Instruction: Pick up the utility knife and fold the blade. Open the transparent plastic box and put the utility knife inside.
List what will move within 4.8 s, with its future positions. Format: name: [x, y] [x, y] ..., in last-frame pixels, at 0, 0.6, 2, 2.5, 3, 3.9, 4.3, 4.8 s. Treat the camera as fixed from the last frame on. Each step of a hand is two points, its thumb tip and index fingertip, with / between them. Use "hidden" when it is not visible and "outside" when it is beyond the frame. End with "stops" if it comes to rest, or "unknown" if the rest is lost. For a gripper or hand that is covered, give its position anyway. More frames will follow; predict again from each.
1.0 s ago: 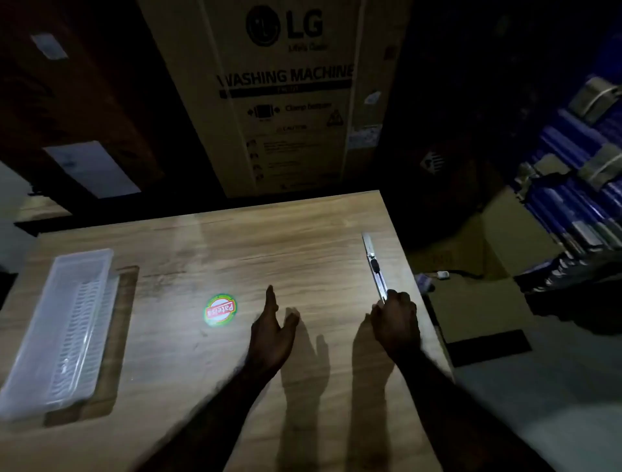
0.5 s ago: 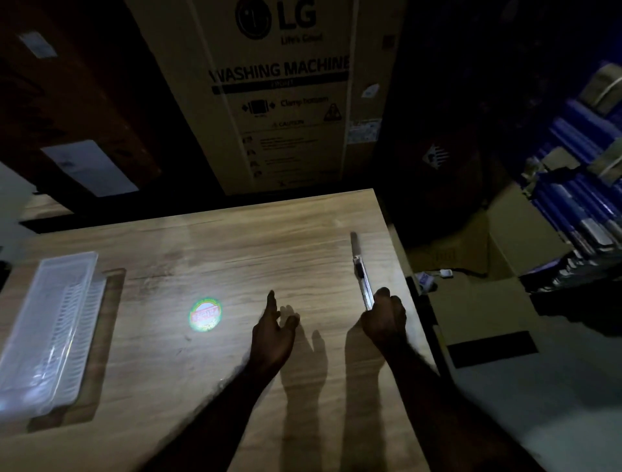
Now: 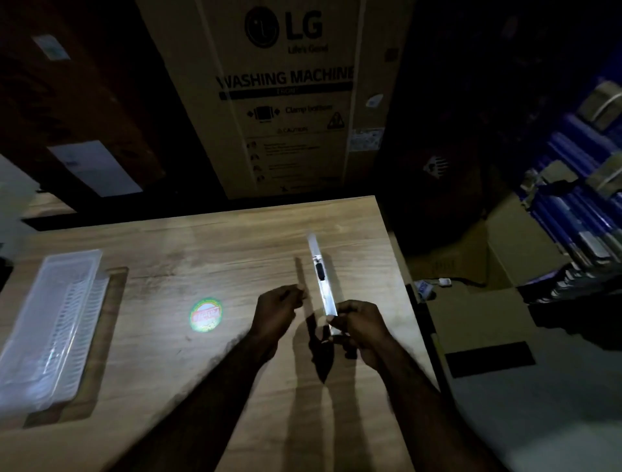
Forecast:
silver utility knife: [324, 285] [258, 271] [121, 329] [119, 330] [95, 334] [19, 366] [31, 361] [41, 358]
transparent lidded plastic box: [52, 329] [52, 329] [52, 329] [52, 329] [52, 329] [57, 330] [65, 329] [70, 328]
left hand: [302, 290]/[308, 290] [261, 261]/[265, 252] [158, 328]/[151, 307] [145, 333]/[146, 309] [114, 338]/[108, 322] [28, 409]/[34, 360] [37, 417]/[48, 376] [41, 412]/[49, 376]
right hand: [328, 322]/[329, 316] [272, 317]/[273, 312] [163, 348]/[157, 345] [153, 349]/[146, 344] [135, 353]/[126, 351] [60, 389]/[44, 384] [50, 389]/[51, 382] [58, 387]/[56, 378]

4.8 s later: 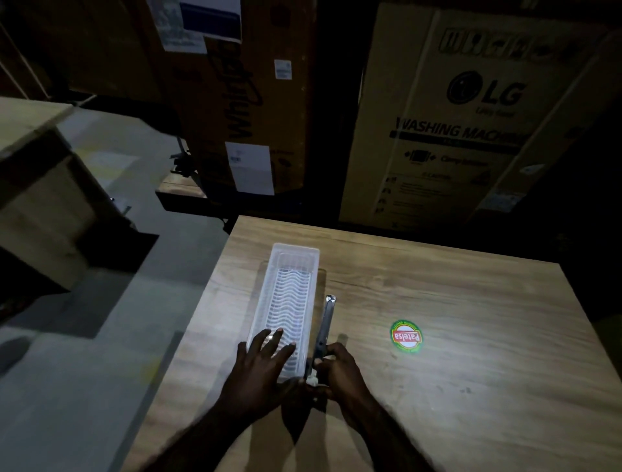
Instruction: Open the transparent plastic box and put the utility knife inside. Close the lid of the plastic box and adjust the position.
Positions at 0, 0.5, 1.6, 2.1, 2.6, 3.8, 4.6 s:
silver utility knife: [322, 338] [322, 339] [323, 317] [278, 305] [286, 302] [283, 318] [281, 323]
transparent lidded plastic box: [285, 311] [285, 311] [279, 315] [274, 313] [271, 311] [282, 308] [284, 316]
left hand: [299, 387]/[292, 353] [310, 373]/[288, 329] [240, 326]/[236, 298] [247, 331]/[241, 301] [245, 330]/[238, 301] [310, 369]/[280, 323] [262, 366]/[259, 312]
right hand: [315, 368]/[315, 359] [320, 373]/[317, 360] [319, 345]/[318, 339] [283, 326]/[286, 322] [284, 318]/[287, 317] [315, 304]/[309, 302] [310, 321]/[314, 286]

